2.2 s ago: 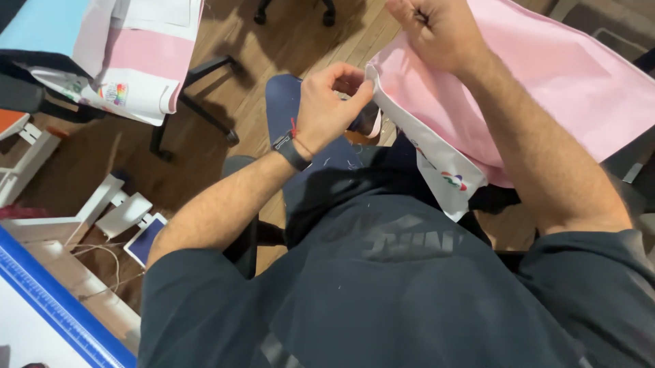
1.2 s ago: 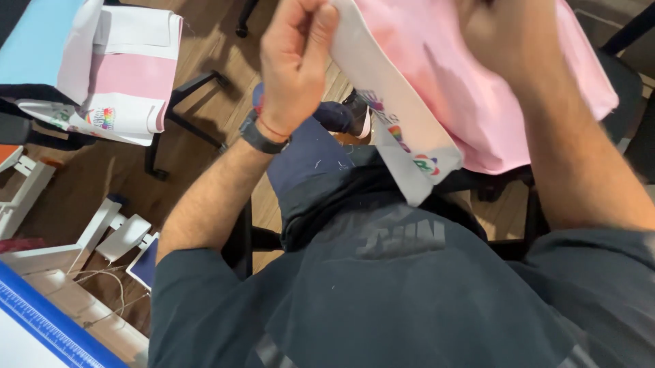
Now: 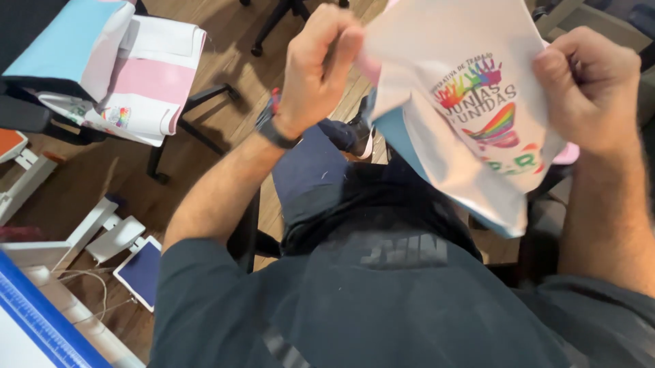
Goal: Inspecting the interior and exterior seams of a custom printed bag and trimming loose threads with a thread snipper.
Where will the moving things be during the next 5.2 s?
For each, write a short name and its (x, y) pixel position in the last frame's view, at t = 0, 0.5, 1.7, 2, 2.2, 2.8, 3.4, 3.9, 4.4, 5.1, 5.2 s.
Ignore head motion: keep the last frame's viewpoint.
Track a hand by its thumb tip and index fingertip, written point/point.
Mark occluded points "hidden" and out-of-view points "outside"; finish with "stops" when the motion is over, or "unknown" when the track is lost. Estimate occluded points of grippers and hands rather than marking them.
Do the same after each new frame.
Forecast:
pink, white, blue and black printed bag: (471, 107) (450, 124) (400, 144) (399, 123) (397, 123) (394, 123) (419, 145) (432, 150) (405, 148) (399, 117) (399, 118)
black thread snipper: (575, 67) (486, 122) (404, 136) (373, 159) (367, 162) (370, 157) (397, 134) (397, 93) (385, 87) (399, 199) (401, 215)
left hand: (358, 32)/(355, 38) (366, 90)/(373, 84) (319, 150)/(317, 145) (321, 152)/(318, 148) (326, 158)/(321, 152) (315, 152)/(316, 150) (312, 163)/(319, 173) (333, 171)/(337, 163) (310, 162)/(324, 163) (329, 174)/(317, 142) (331, 178)/(326, 158)
right hand: (540, 53)/(541, 67) (449, 126)/(459, 127) (387, 150)/(372, 112) (351, 170)/(364, 150) (346, 179)/(355, 155) (348, 174)/(360, 158) (388, 148)/(370, 116) (408, 83)/(385, 89) (392, 86)/(372, 93) (353, 161)/(381, 155) (376, 171)/(388, 176)

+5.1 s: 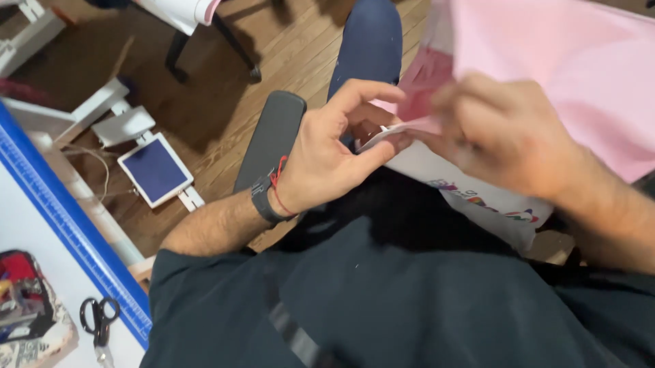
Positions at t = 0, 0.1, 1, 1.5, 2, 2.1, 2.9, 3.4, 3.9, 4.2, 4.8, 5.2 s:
pink, white, blue and black printed bag: (517, 92) (519, 95) (528, 111) (537, 115) (525, 117) (527, 118) (520, 134) (525, 127) (523, 130) (518, 130) (525, 121) (526, 124)
black thread snipper: (476, 191) (471, 209) (446, 234) (453, 240) (501, 191) (496, 188) (590, 132) (498, 200) (489, 202) (536, 193) (495, 157) (502, 140)
left hand: (399, 141)/(397, 97) (404, 148)/(405, 121) (417, 163)/(418, 165) (423, 189)/(427, 151) (425, 145)/(443, 124) (429, 153)/(449, 135) (452, 180)/(475, 177) (448, 173)/(471, 166) (449, 174)/(475, 168) (450, 173)/(473, 159) (454, 147)/(457, 147) (448, 135)/(450, 149)
right hand: (429, 131)/(471, 134) (454, 151)/(470, 162) (462, 183)/(464, 189) (467, 184)/(469, 192) (450, 173)/(497, 199) (447, 181)/(493, 195) (602, 145)/(585, 152) (481, 206)/(493, 177) (473, 205)/(485, 181) (517, 193)/(527, 168) (462, 168)/(465, 163) (473, 157)/(471, 155)

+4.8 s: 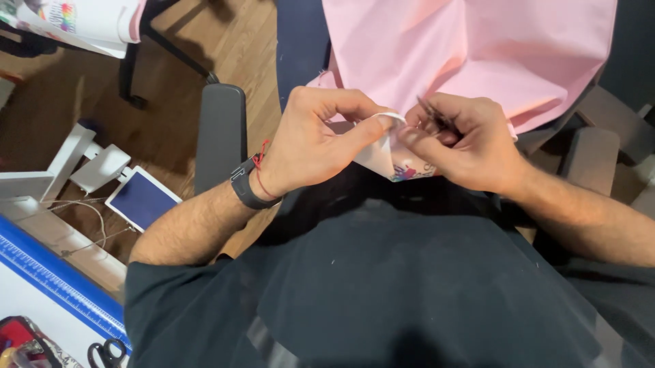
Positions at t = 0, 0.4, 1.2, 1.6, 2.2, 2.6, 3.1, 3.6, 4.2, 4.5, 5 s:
pink, white, blue and black printed bag: (461, 72) (464, 74) (467, 78) (465, 78) (465, 79) (466, 79) (458, 84) (411, 46) (356, 31) (340, 51) (320, 70)
black thread snipper: (436, 117) (441, 97) (454, 145) (446, 141) (443, 141) (464, 129) (501, 111) (628, 25) (463, 104) (515, 59) outside
left hand: (384, 120)/(390, 119) (376, 109)/(384, 122) (396, 131)/(402, 130) (398, 141)/(405, 139) (396, 138)/(403, 137) (409, 144)/(400, 145) (263, 54)/(288, 58) (311, 71)/(306, 44) outside (185, 17)/outside (359, 49)/(357, 30)
right hand: (408, 136)/(410, 131) (418, 122)/(417, 121) (437, 150)/(450, 131) (433, 151)/(445, 131) (431, 148)/(439, 131) (438, 148)/(437, 123) (468, 121)/(489, 112) (561, 47)/(599, 54) (471, 94)/(474, 83) (467, 35)/(516, 59) outside/(457, 7)

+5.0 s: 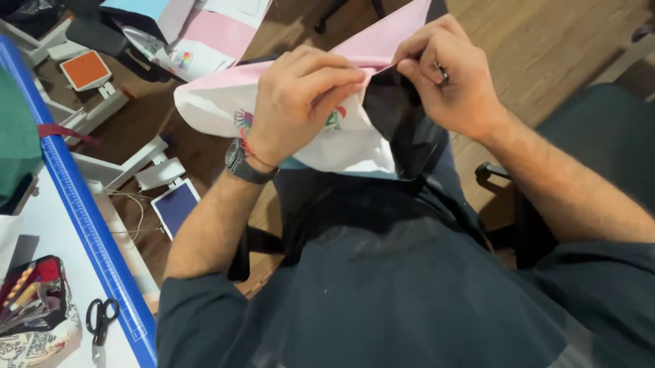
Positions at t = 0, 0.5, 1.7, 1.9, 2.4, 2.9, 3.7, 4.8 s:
pink, white, blue and black printed bag: (343, 107) (327, 128) (375, 112) (391, 112) (409, 110) (391, 122) (391, 108) (370, 127)
black thread snipper: (441, 72) (432, 59) (525, 80) (546, 91) (591, 99) (536, 102) (495, 129) (508, 19)
left hand: (359, 88)/(358, 74) (297, 90)/(297, 87) (397, 113)/(412, 93) (415, 113)/(422, 104) (388, 20)/outside (442, 78)/(433, 75) (397, 84)/(392, 79) (402, 87)/(430, 67)
right hand: (402, 62)/(439, 76) (384, 63)/(424, 73) (463, 76)/(491, 103) (485, 83)/(513, 108) (520, 87)/(546, 118) (478, 85)/(513, 108) (445, 125)/(483, 140) (457, 19)/(488, 53)

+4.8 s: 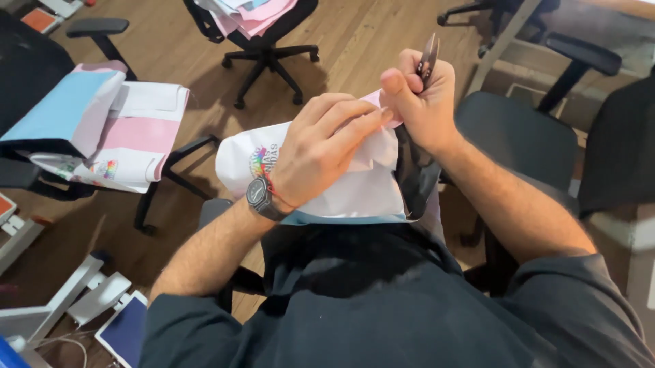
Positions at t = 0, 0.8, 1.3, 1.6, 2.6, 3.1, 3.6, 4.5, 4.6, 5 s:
pink, white, blue and black printed bag: (338, 169) (318, 154) (356, 123) (369, 131) (381, 122) (389, 147) (387, 153) (381, 146) (369, 131) (328, 115)
black thread snipper: (427, 61) (395, 100) (382, 67) (398, 77) (455, 55) (486, 44) (442, 77) (427, 55) (454, 44) (424, 106)
left hand: (365, 131)/(385, 111) (345, 84)/(350, 70) (359, 85)/(346, 88) (354, 94)/(342, 96) (366, 80)/(363, 71) (324, 34)/(320, 27) (360, 75)/(358, 67) (356, 74)/(356, 59) (323, 54)/(319, 46) (248, 63)/(253, 83)
right hand: (389, 69)/(419, 88) (365, 91)/(391, 97) (367, 63)/(383, 69) (368, 71)/(389, 77) (400, 35)/(428, 51) outside/(482, 40) (413, 41)/(445, 69) (387, 47)/(431, 61) (408, 45)/(442, 47) (408, 103)/(429, 105)

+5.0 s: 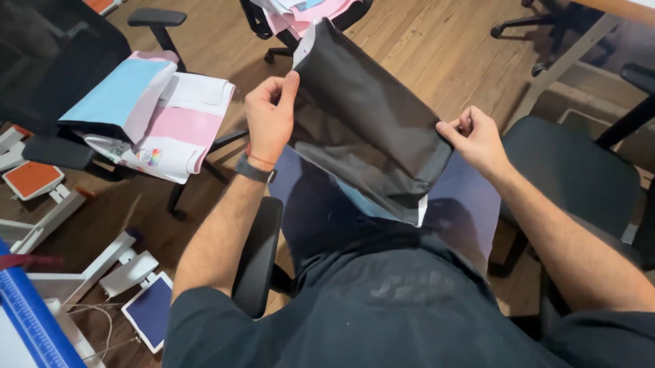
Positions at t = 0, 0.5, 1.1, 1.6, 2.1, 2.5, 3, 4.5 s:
pink, white, blue and black printed bag: (363, 128) (370, 146) (362, 156) (360, 185) (357, 176) (364, 167) (364, 173) (361, 192)
black thread snipper: (461, 128) (501, 114) (459, 125) (457, 156) (458, 152) (419, 197) (454, 173) (468, 192)
left hand: (294, 74)/(296, 92) (306, 108)/(303, 123) (359, 172)/(337, 182) (370, 159)/(381, 127) (368, 150)/(369, 142) (380, 145)/(378, 138) (367, 136)/(363, 132) (436, 130)/(421, 113)
right hand: (444, 123)/(466, 128) (473, 116)/(500, 127) (399, 134)/(442, 140) (402, 173)/(446, 165) (403, 176)/(450, 164) (385, 189)/(408, 183) (407, 174)/(433, 184) (487, 214)/(495, 177)

